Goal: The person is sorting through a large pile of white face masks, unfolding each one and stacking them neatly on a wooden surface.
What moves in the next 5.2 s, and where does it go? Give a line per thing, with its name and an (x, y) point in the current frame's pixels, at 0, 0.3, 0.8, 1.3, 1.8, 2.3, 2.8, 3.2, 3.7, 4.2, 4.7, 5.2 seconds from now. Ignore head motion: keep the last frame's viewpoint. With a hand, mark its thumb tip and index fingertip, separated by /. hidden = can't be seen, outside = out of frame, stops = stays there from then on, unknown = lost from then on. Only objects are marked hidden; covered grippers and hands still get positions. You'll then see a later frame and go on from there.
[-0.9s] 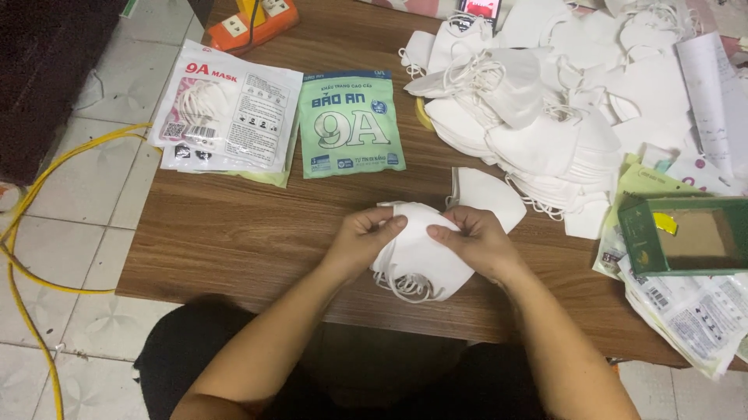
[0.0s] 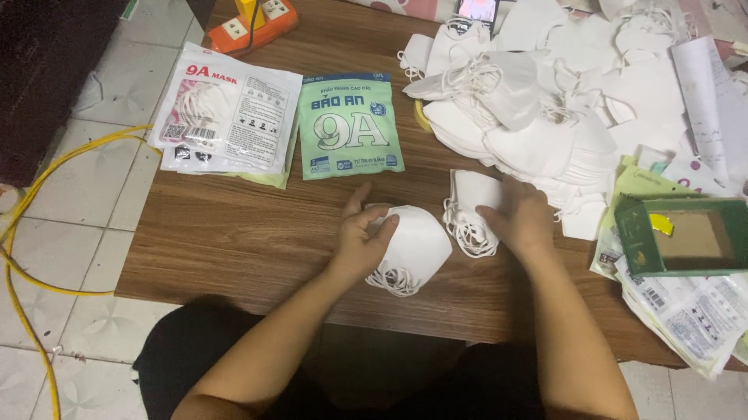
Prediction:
stack of white face masks: (410, 247) (410, 240) (398, 239) (405, 243) (409, 241) (405, 235) (403, 236) (400, 235) (404, 244) (413, 243) stops
white face mask: (482, 203) (484, 201) (442, 238) (427, 239) (413, 237) hidden hidden hidden hidden hidden hidden hidden
white face mask: hidden hidden (477, 190) (477, 190) (477, 190) (477, 201) (476, 201) (470, 225) (419, 242) (417, 241) hidden hidden
left hand: (394, 217)/(391, 214) (382, 209)/(388, 205) (380, 204)/(385, 200) (386, 208)/(396, 204) (392, 213)/(398, 205) (371, 198)/(378, 193) (373, 202)/(381, 198) (376, 201)/(383, 197) (386, 208)/(394, 201) (394, 215)/(400, 207) (388, 215)/(403, 210) (394, 224)/(396, 206)
right hand: (481, 210)/(505, 180) (507, 189)/(514, 183) (460, 217)/(467, 203) (444, 219)/(453, 211) (432, 223)/(448, 197) (488, 212)/(501, 192) (486, 212)/(505, 187) (494, 202)/(495, 201) (438, 219)/(441, 222) (433, 223)/(439, 222) (487, 213)/(503, 187) (484, 216)/(499, 197)

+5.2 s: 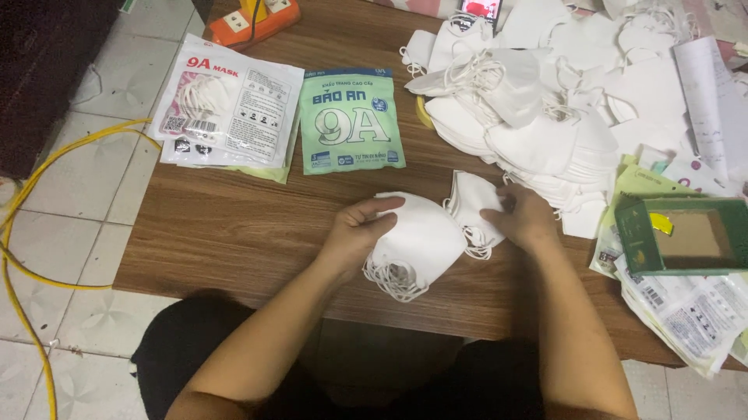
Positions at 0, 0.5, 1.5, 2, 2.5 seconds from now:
white face mask: (478, 205) (485, 201) (414, 237) hidden hidden
left hand: (396, 220)/(398, 203) (390, 214)/(394, 205) (384, 204)/(392, 212) (384, 205)/(390, 213) (376, 203)/(384, 208)
right hand: (485, 214)/(500, 195) (491, 198)/(503, 176) (479, 217)/(495, 187) (474, 218)/(490, 197) (505, 192)/(506, 185)

